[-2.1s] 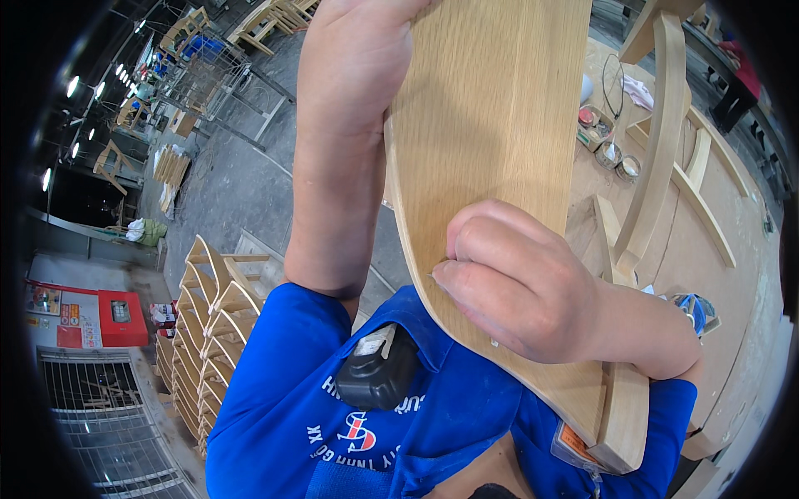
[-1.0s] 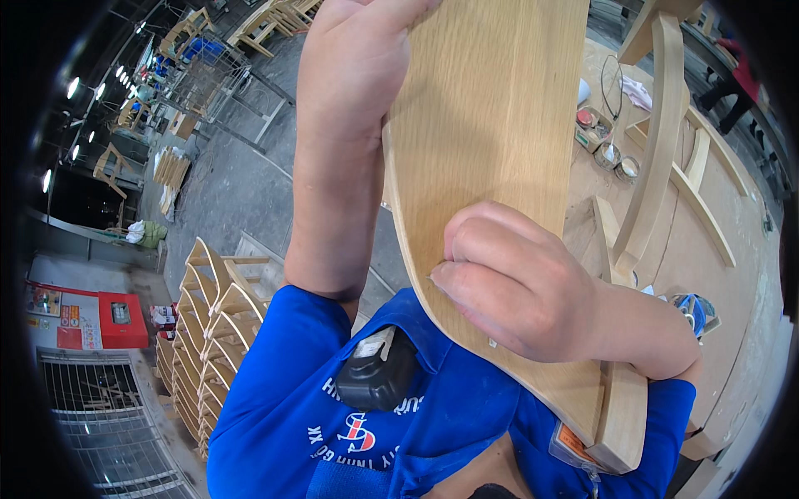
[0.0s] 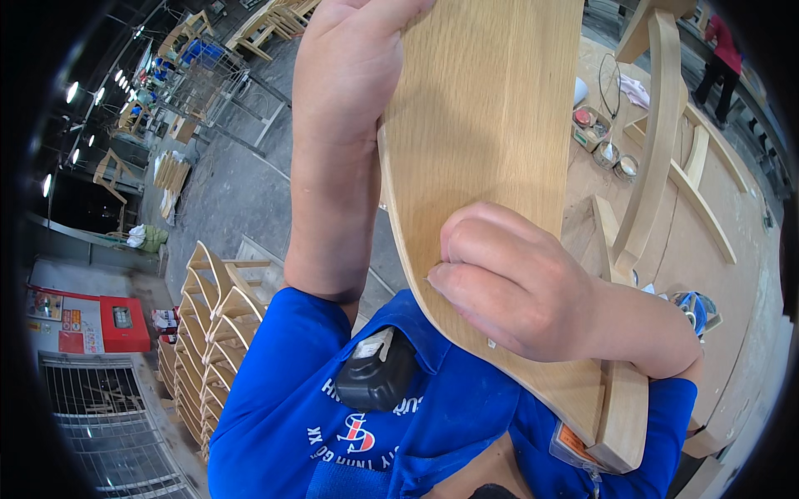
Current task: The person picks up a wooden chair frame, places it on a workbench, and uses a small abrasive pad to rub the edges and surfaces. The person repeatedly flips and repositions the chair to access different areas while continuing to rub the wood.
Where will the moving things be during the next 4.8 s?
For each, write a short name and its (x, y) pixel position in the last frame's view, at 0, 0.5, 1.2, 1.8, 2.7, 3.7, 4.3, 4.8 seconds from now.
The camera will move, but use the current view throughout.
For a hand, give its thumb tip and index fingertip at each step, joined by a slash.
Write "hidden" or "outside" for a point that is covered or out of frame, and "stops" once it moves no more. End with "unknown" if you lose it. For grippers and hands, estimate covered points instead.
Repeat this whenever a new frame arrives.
small metal scraper blade: (428, 277) (429, 283) (435, 291) (434, 290) (441, 296) stops
right hand: (452, 292)/(448, 275) (452, 294)/(445, 279) (460, 305)/(452, 290) (460, 305)/(449, 289) (455, 301)/(454, 294) (451, 297)/(461, 299) (453, 301)/(452, 297) (450, 302)/(450, 299)

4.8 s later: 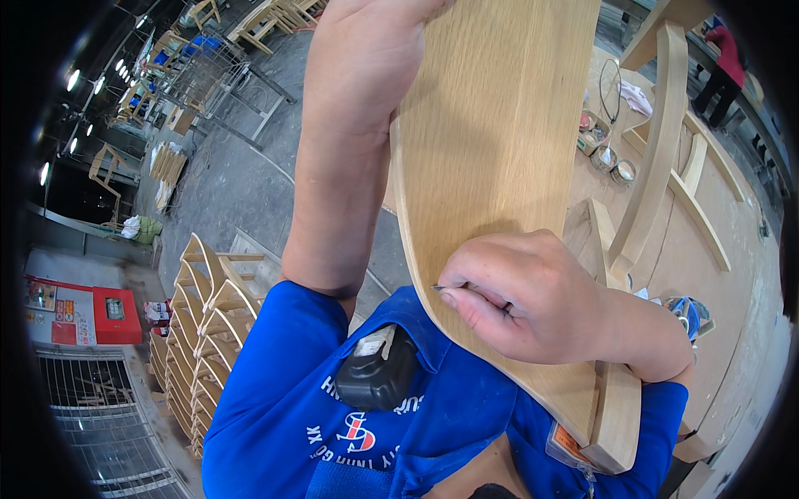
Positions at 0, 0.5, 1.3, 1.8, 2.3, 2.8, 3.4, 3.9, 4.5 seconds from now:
small metal scraper blade: (441, 288) (441, 284) (439, 297) (438, 287) (462, 292) (439, 291) (440, 295) (439, 292) (435, 287)
right hand: (449, 298)/(449, 294) (450, 295)/(449, 289) (449, 308)/(450, 304) (445, 296)/(454, 294) (474, 296)/(473, 285) (465, 315)/(458, 288) (462, 314)/(457, 292) (461, 310)/(458, 291) (458, 307)/(457, 288)

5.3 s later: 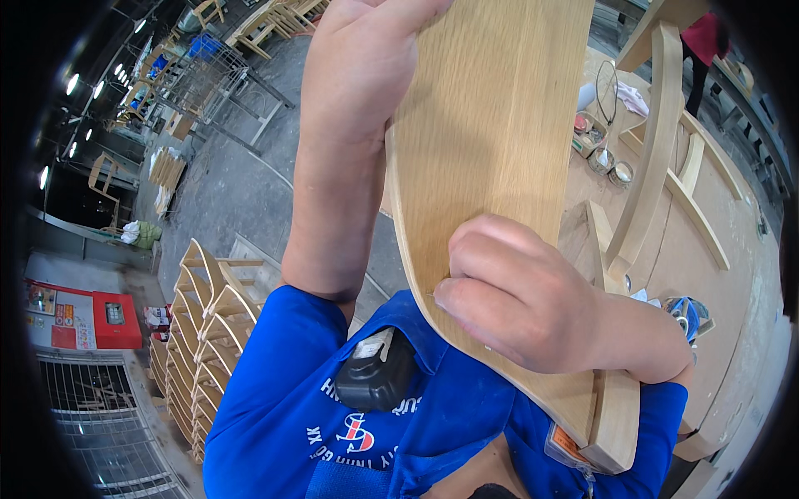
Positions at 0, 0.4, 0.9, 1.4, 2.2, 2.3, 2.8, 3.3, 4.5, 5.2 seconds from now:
small metal scraper blade: (434, 294) (439, 304) (448, 176) (432, 211) stops
right hand: (455, 316)/(475, 302) (459, 310)/(454, 295) (464, 187)/(460, 168) (459, 226)/(445, 203) (459, 236)/(441, 208) (459, 236)/(441, 210) (458, 233)/(441, 208) (458, 228)/(441, 206) (458, 224)/(445, 203) unknown

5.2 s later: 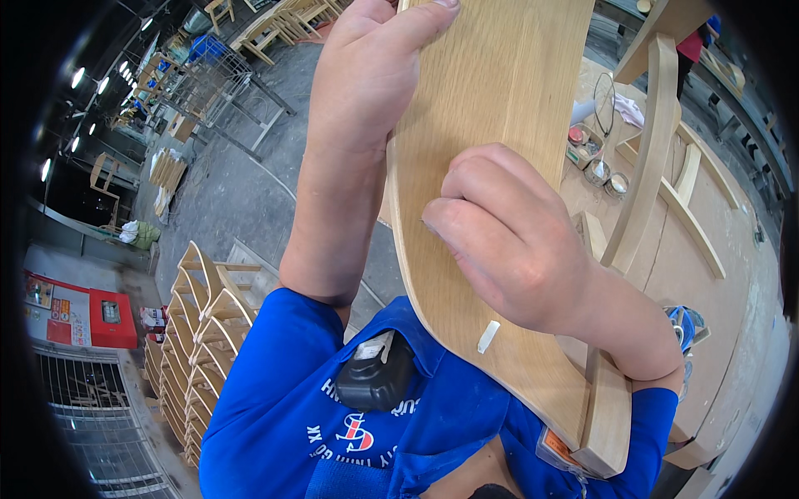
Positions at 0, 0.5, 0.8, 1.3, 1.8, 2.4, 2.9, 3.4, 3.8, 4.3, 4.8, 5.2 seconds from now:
small metal scraper blade: (423, 220) (424, 221) (424, 220) (424, 219) (428, 220) (421, 221) (443, 201) (429, 205) stops

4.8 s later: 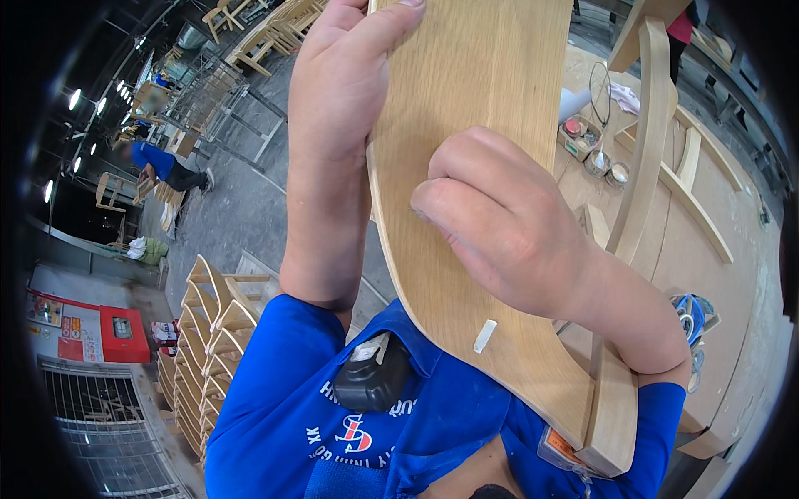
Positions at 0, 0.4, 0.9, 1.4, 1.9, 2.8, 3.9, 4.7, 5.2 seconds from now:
wooden chair frame: (491, 175) (490, 174) (489, 174) (489, 177) (487, 175) (489, 174) (486, 172) (490, 171) (468, 169)
small metal scraper blade: (413, 207) (412, 209) (427, 206) (423, 223) (420, 222) (420, 219) hidden (422, 218) (465, 141)
left hand: outside outside (409, 0)/outside outside (406, 0)/outside outside outside outside (410, 209)/(361, 96)
right hand: (442, 216)/(432, 204) (440, 217)/(432, 204) (443, 215)/(437, 199) (445, 233)/(440, 220) stops

